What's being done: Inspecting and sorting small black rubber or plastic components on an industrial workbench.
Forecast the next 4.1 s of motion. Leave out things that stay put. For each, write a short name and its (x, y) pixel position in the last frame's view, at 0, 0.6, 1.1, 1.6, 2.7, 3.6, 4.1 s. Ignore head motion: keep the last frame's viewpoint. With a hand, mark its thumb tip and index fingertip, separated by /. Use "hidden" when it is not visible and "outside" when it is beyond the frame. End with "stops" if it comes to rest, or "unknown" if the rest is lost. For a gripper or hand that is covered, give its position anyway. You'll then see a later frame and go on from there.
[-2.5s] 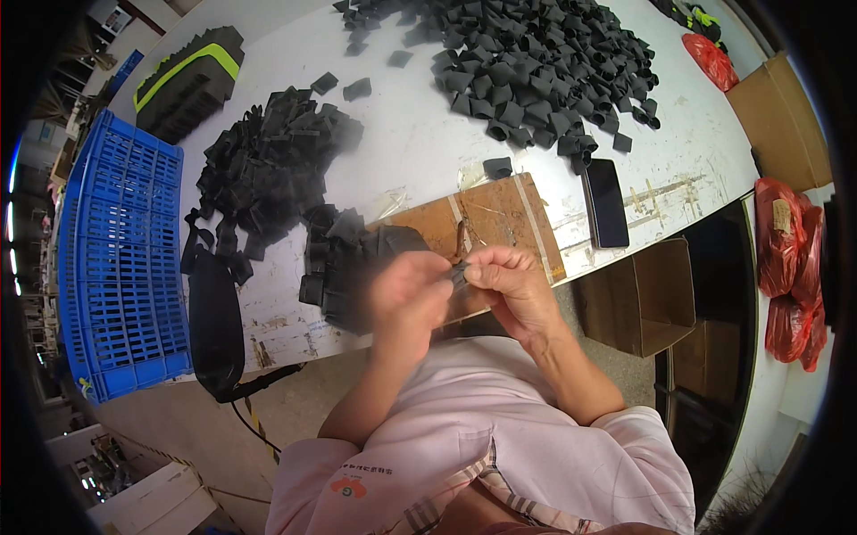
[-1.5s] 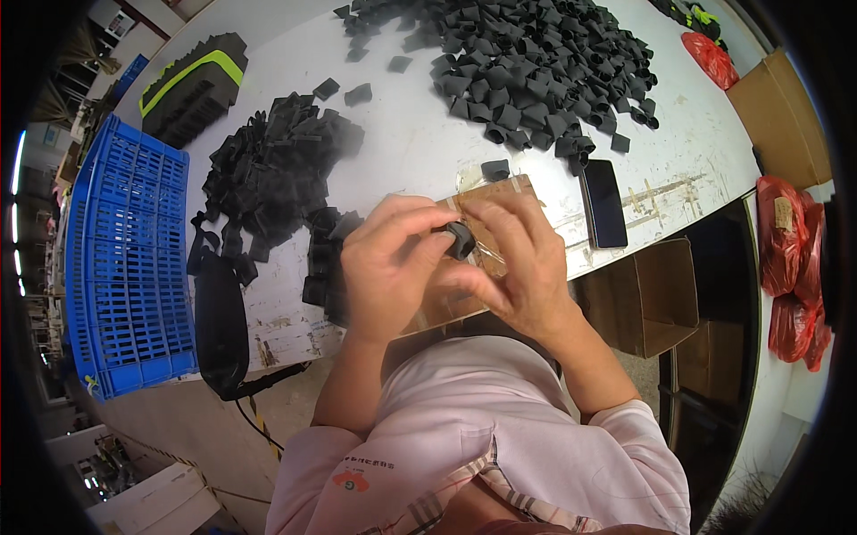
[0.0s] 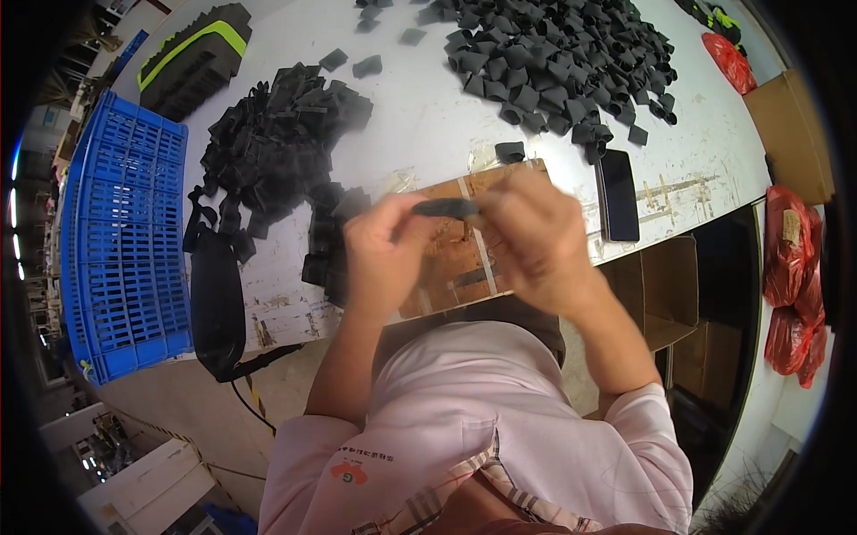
small black fabric sleeve: (445, 207) (453, 143) (458, 100) stops
small black fabric sleeve: hidden (414, 217) (423, 207) (429, 201) (451, 257) (457, 231) (463, 231)
left hand: (429, 211)/(426, 206) (389, 223)/(388, 210) (420, 229)/(420, 217) (430, 229)/(429, 225) (446, 265)/(449, 259) (427, 234)/(438, 208) (433, 217)/(439, 198)
right hand: (484, 221)/(485, 207) (461, 282)/(469, 284) (468, 286)/(473, 286) (468, 286)/(475, 285) (460, 280)/(464, 258) (478, 195)/(483, 228) (473, 202)/(473, 233)

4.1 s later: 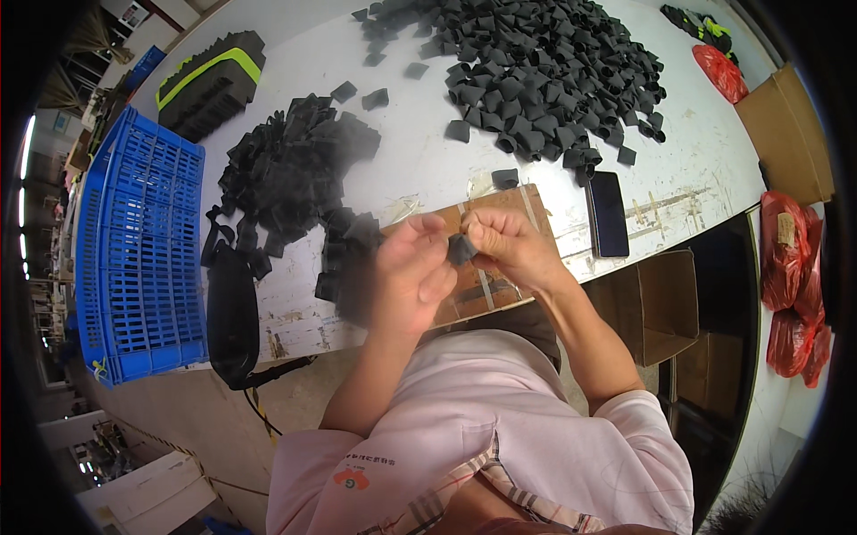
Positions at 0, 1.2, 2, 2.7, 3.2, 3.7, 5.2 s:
small black fabric sleeve: (461, 249) (445, 236) (439, 238) hidden hidden hidden hidden
small black fabric sleeve: hidden hidden hidden hidden (413, 252) hidden (454, 304)
left hand: (434, 236)/(439, 220) (413, 243)/(413, 237) (442, 238)/(436, 231) (415, 251)/(412, 249) (402, 243)/(398, 237) (422, 257)/(417, 255) (445, 310)/(447, 305)
right hand: (468, 223)/(469, 250) (466, 253)/(460, 227) (476, 253)/(480, 244) (516, 205)/(522, 198) (451, 297)/(460, 297) (453, 286)/(468, 265) (451, 287)/(463, 291)

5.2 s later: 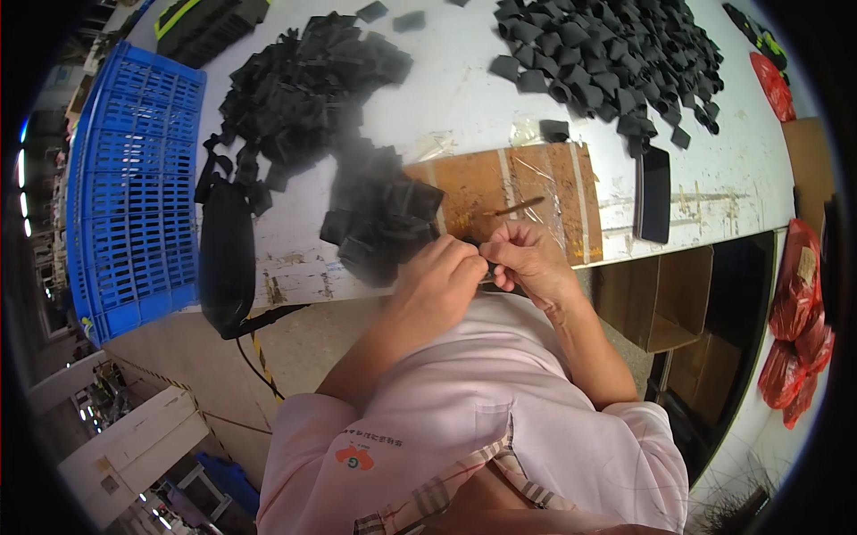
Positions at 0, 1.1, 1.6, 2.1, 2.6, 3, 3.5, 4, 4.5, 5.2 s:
small black fabric sleeve: (485, 267) (496, 238) (513, 229) (525, 224) (526, 209) (505, 202) (514, 204) (502, 192) hidden hidden
large heap of black fabric sleeves: (605, 51) (605, 51) (605, 51) (605, 51) (605, 51) (605, 51) (605, 51) (605, 51) outside outside
left hand: (474, 273)/(478, 269) (481, 239)/(480, 235) (500, 233)/(495, 222) (486, 210)/(495, 174) (509, 199)/(506, 148) (461, 195)/(466, 180) (497, 196)/(492, 187) (474, 169)/(473, 171) (551, 44)/(502, 30) outside
right hand: (483, 247)/(496, 253) (506, 244)/(510, 234) (524, 232)/(530, 218) (553, 198)/(545, 228) (551, 201)/(563, 168) (515, 230)/(536, 199) (525, 223)/(535, 210) (522, 202)/(536, 194) (602, 99)/(648, 72) (622, 7)/outside

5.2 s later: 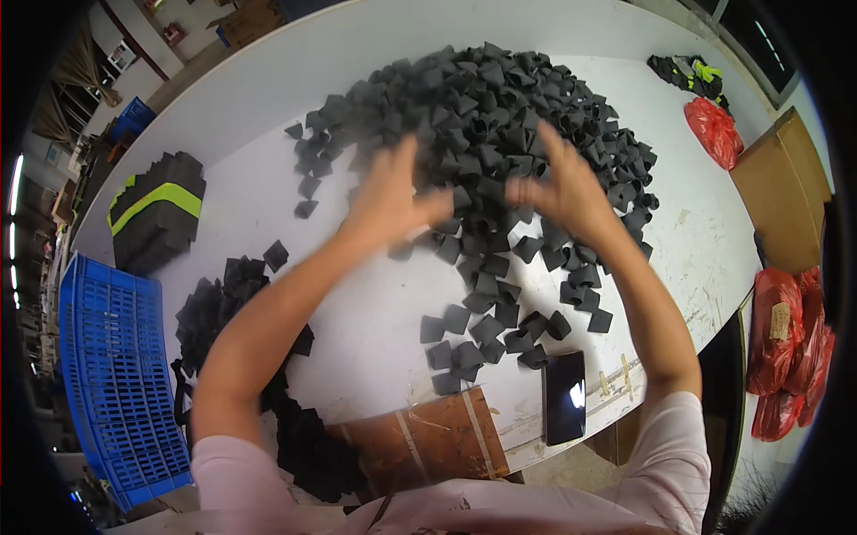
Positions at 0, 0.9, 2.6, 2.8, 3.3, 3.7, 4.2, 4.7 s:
large heap of black fabric sleeves: (489, 147) (483, 124) (542, 118) (540, 135) (558, 145) (537, 105) (513, 103) (535, 106)
left hand: (444, 205)/(403, 134) (377, 159)/(369, 139) (371, 299)/(350, 260) (368, 295)/(353, 258) (369, 291)/(353, 257) stops
right hand: (512, 198)/(548, 118) (501, 128)/(489, 99) (422, 46)/(435, 38) (566, 29)/(568, 28) (580, 304)/(634, 250) (584, 101)/(618, 89) (544, 117)/(556, 73) (550, 195)/(531, 177)

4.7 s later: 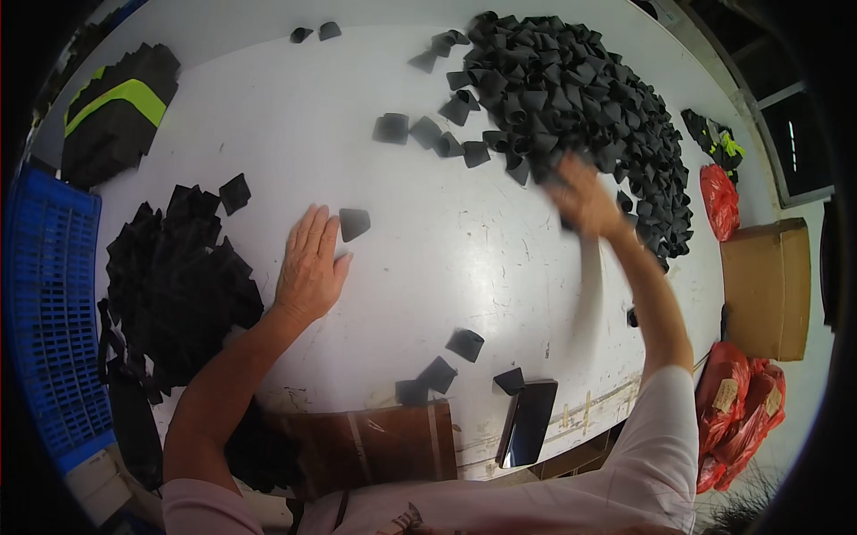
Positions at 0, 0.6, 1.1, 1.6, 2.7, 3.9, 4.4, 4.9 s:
large heap of black fabric sleeves: (576, 114) (553, 104) (572, 99) (602, 129) stops
small black fabric sleeve: (465, 344) (465, 344) (465, 344) (465, 344) (462, 337) (607, 327) (466, 502) outside
left hand: (340, 256)/(333, 218) (336, 259)/(326, 219) (343, 260)/(330, 221) (342, 254)/(329, 213) (314, 237)/(314, 204) (316, 234)/(312, 205) (290, 383)/(288, 353) outside
right hand: (559, 209)/(547, 185) (374, 226)/(346, 189) (583, 37)/(589, 34) (408, 72)/(406, 66) (437, 378)/(410, 375) (616, 335)/(605, 339) (474, 509)/(468, 501) outside

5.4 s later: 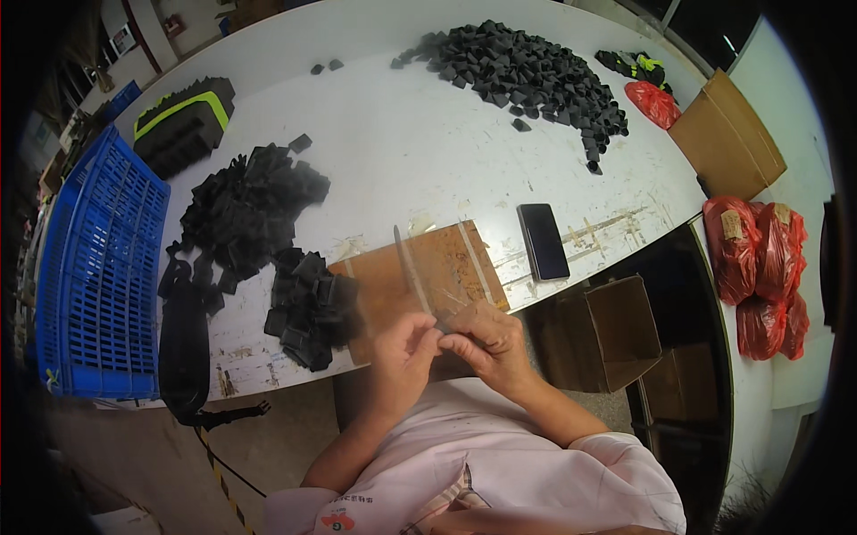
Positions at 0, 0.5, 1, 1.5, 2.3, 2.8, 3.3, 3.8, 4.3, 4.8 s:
small black fabric sleeve: (443, 326) (428, 298) (412, 290) (420, 293) (404, 266) (379, 248) (391, 254) (390, 263) (461, 108) (454, 113)
small black fabric sleeve: hidden hidden hidden hidden hidden hidden hidden hidden (351, 280) (374, 289)
left hand: (436, 330)/(435, 329) (414, 313)/(417, 306) (405, 306)/(402, 300) (411, 303)/(404, 292) (379, 266)/(384, 250) (345, 235)/(351, 231) (366, 249)/(360, 252) (371, 257)/(364, 244) (355, 290)/(344, 279) (361, 292)/(360, 287)
right hand: (445, 346)/(447, 324) (443, 317)/(430, 302) (447, 294)/(448, 285) (426, 296)/(428, 282) (409, 235)/(415, 265) (397, 268)/(404, 229) (401, 259)/(407, 240) (399, 267)/(410, 253) (468, 146)/(459, 165) (402, 317)/(409, 318)

